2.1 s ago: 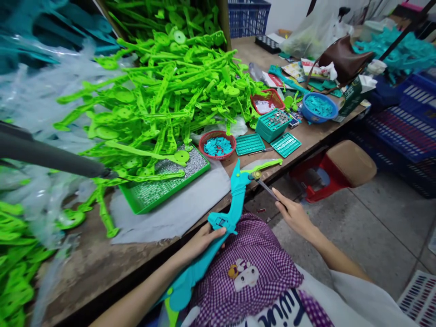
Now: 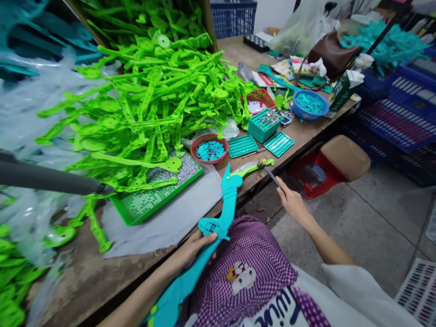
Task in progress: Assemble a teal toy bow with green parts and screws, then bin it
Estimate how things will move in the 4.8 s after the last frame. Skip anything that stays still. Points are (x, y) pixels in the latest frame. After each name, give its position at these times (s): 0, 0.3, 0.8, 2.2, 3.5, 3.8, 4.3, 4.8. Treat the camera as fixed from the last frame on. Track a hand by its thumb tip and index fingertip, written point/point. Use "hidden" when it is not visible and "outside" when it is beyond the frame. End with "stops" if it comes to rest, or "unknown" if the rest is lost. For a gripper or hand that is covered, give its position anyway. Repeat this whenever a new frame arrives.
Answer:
teal toy bow with green limbs: (207, 243) (202, 239) (197, 237) hidden (182, 267) (200, 271) (198, 278) (200, 275)
small hammer with black handle: (274, 178) (294, 173) (284, 178) (185, 214) (269, 164) (274, 156) (251, 207) (249, 208)
left hand: (222, 232)/(217, 236) (206, 230)/(210, 242) (194, 231)/(201, 246) unknown
right hand: (280, 190)/(276, 177) (291, 182)/(291, 172) (282, 185)/(282, 175) (194, 220)/(195, 217) (257, 182)/(269, 177) (270, 173)/(273, 173) (258, 217)/(254, 218) (259, 212)/(254, 208)

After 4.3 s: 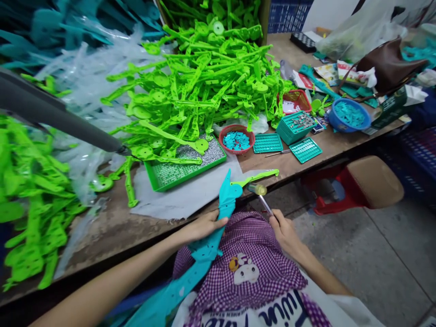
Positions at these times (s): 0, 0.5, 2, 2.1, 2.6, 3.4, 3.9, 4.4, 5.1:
teal toy bow with green limbs: (203, 257) (206, 255) (209, 257) (209, 258) (189, 248) (185, 252) (186, 253) (175, 275) (158, 307)
small hammer with black handle: (266, 205) (264, 205) (282, 187) (290, 185) (323, 175) (332, 163) (330, 152) (322, 153) (322, 153)
left hand: (233, 220)/(226, 221) (238, 218)/(230, 219) (238, 221)/(230, 223) (238, 221)/(229, 224) (217, 208)/(218, 219) (211, 207)/(214, 219) (213, 207)/(218, 218) (201, 222)/(208, 233) (195, 236)/(214, 245)
right hand: (270, 217)/(265, 217) (272, 212)/(266, 207) (287, 198)/(281, 187) (290, 197)/(284, 186) (323, 180)/(321, 171) (326, 162)/(334, 156) (322, 152)/(331, 147) (269, 173)/(266, 165) (205, 155)/(210, 146)

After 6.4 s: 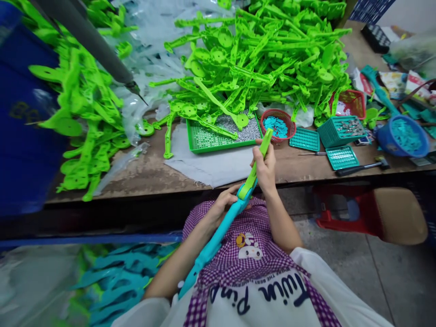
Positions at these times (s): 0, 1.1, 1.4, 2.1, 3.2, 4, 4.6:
teal toy bow with green limbs: (203, 260) (211, 248) (211, 253) (214, 257) (207, 252) (198, 254) (196, 264)
thin metal pick tool: (313, 153) (313, 153) (305, 154) (256, 202) (262, 178) (270, 181) (285, 157)
left hand: (238, 200)/(247, 185) (241, 210)/(243, 181) (244, 211)/(243, 179) (251, 212)/(245, 181) (235, 196)/(238, 174) (224, 196)/(240, 182) (229, 202)/(234, 179)
right hand: (255, 146)/(255, 142) (304, 158)/(298, 155) (309, 154)/(306, 154) (265, 210)/(256, 203) (266, 187)/(258, 185) (272, 182)/(266, 181) (287, 159)/(289, 144)

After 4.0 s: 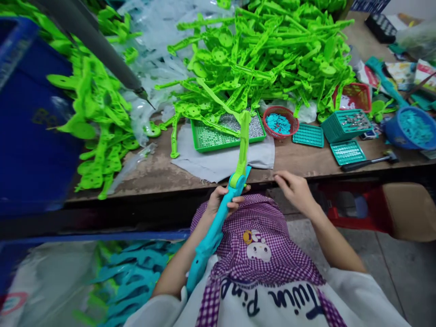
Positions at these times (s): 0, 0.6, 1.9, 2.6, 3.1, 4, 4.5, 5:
teal toy bow with green limbs: (206, 249) (204, 258) (114, 267) (180, 235) (196, 228) (195, 228) (171, 252) (191, 196)
thin metal pick tool: (274, 177) (288, 153) stops
left hand: (229, 193)/(244, 180) (233, 199)/(238, 176) (135, 275)/(160, 255) (121, 253)/(126, 248) (130, 256)/(135, 249) (140, 248)/(143, 246) unknown
right hand: (275, 178)/(269, 178) (290, 154)/(291, 139) (218, 228)/(202, 231) (264, 204)/(258, 205) (265, 201)/(264, 188) (244, 207)/(242, 205) (281, 215)/(266, 209) (269, 184)/(258, 177)

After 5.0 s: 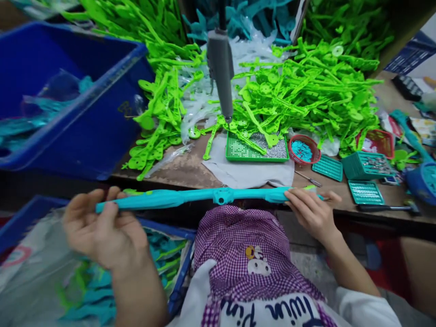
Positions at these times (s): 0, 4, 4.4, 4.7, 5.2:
teal bow half shell: hidden hidden outside hidden (198, 170)

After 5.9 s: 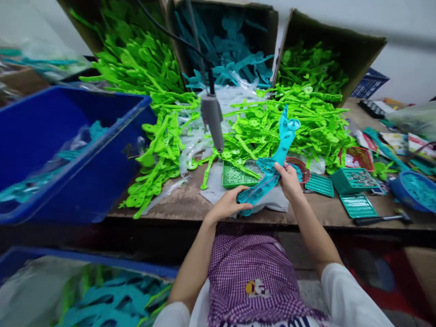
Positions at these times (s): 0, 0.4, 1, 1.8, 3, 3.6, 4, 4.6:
teal bow half shell: (270, 173) (263, 166) (264, 162) (265, 156) stops
left hand: (252, 206)/(251, 190) (262, 192)/(257, 183) unknown
right hand: (273, 160)/(267, 161) (254, 139)/(254, 147) (263, 168)/(259, 164) (350, 176)/(345, 175) (283, 178)/(280, 180) (269, 179)/(266, 178) (264, 176)/(262, 179) (312, 176)/(312, 168)

